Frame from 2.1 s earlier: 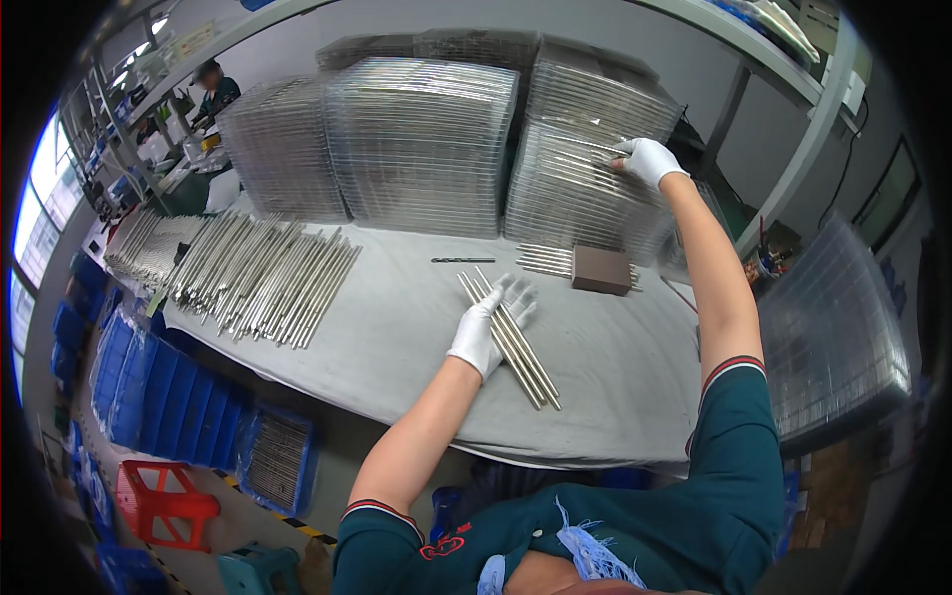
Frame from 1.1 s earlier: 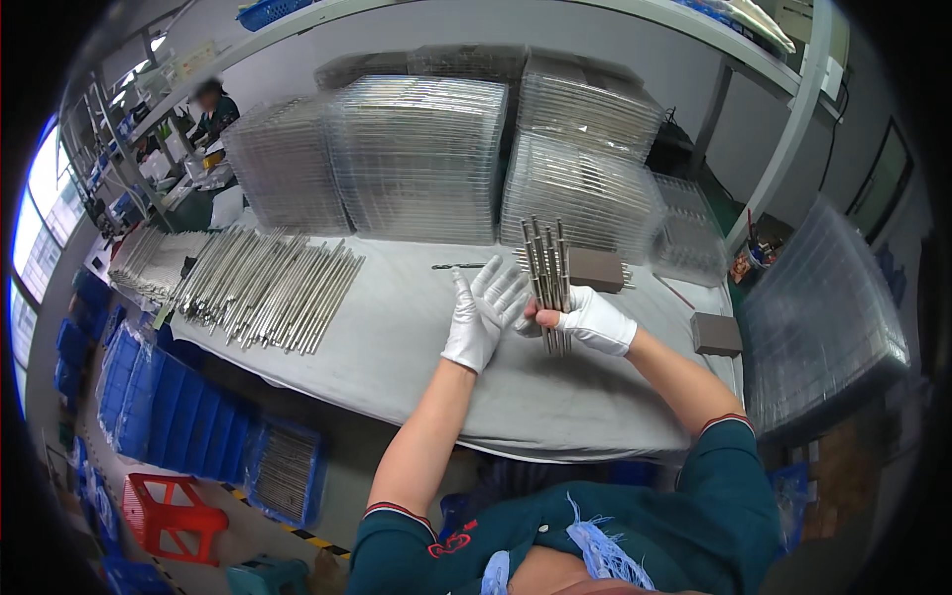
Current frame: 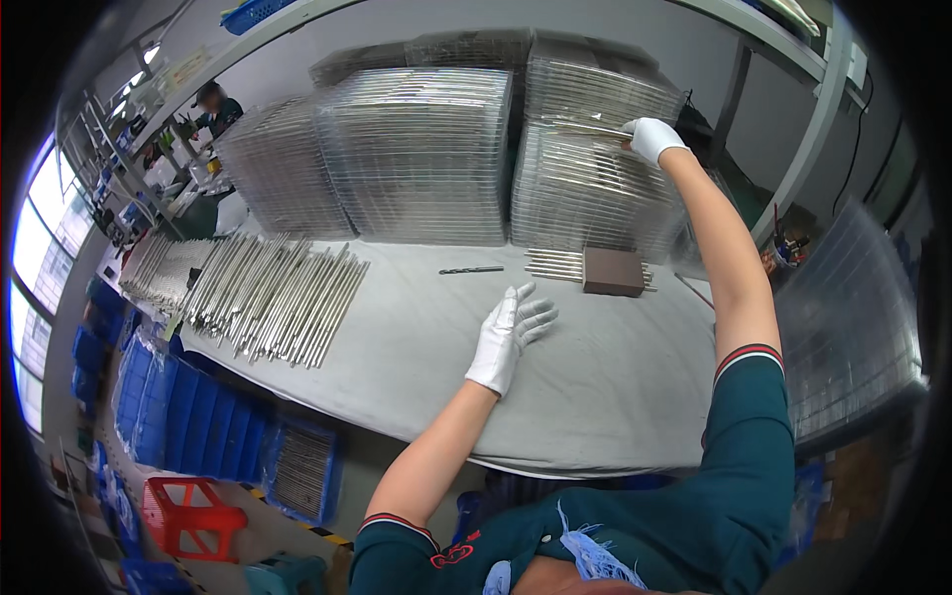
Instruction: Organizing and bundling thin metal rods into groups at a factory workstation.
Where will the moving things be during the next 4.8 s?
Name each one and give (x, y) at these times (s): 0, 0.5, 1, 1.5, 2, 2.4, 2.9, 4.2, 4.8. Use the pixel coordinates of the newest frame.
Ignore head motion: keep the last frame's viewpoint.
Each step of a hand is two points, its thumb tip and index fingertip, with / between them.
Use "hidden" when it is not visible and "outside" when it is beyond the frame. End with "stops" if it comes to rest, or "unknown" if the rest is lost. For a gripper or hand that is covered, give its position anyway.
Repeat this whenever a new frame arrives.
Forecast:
single thin metal rod: hidden (594, 113) (538, 335) (540, 348) (536, 345) (541, 345) (549, 349) (586, 192) hidden
clear plastic tray: hidden hidden hidden (890, 326) (884, 324) hidden (629, 160) (606, 161) (611, 155)
left hand: (509, 286)/(531, 288) (513, 287)/(535, 288) (516, 291)/(547, 294) (513, 293)/(534, 294) (507, 294)/(528, 292) (514, 295)/(535, 295) (527, 298)/(549, 301) (526, 301)/(530, 278) (541, 304)/(540, 281)
right hand: (626, 149)/(624, 131) (618, 127)/(617, 120) (574, 357)/(574, 344) unknown

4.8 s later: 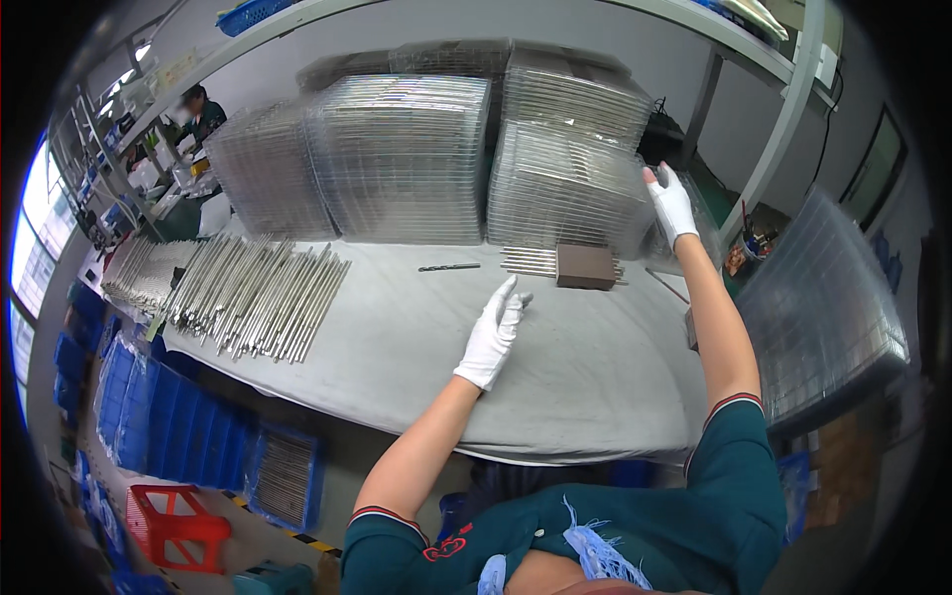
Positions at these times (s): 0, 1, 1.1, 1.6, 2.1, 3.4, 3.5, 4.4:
clear plastic tray: (574, 158) (559, 172) stops
left hand: (511, 298)/(509, 278) (518, 301)/(514, 281) (516, 299)/(513, 280) (512, 284)/(511, 270) (442, 307)/(454, 296) (370, 348)/(368, 345) (371, 351)/(368, 345) (446, 335)/(441, 317)
right hand: (637, 168)/(651, 160) (644, 163)/(653, 162) (636, 153)/(645, 143) (577, 535)/(576, 520) (601, 588)/(602, 574) (614, 300)/(614, 282) (616, 304)/(616, 286) (436, 356)/(422, 309)

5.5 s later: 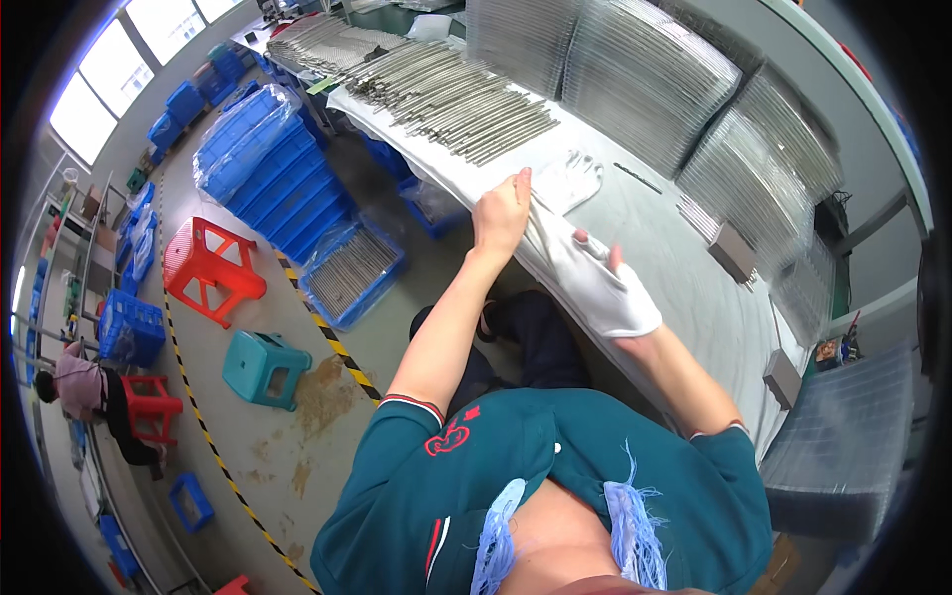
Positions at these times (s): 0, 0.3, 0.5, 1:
left hand: (529, 170)/(527, 189) (661, 234)/(653, 235) (664, 278)/(657, 274) (614, 235)/(603, 241)
right hand: (622, 245)/(575, 236) (723, 289)/(653, 255) (722, 313)/(639, 263) (641, 304)/(623, 292)

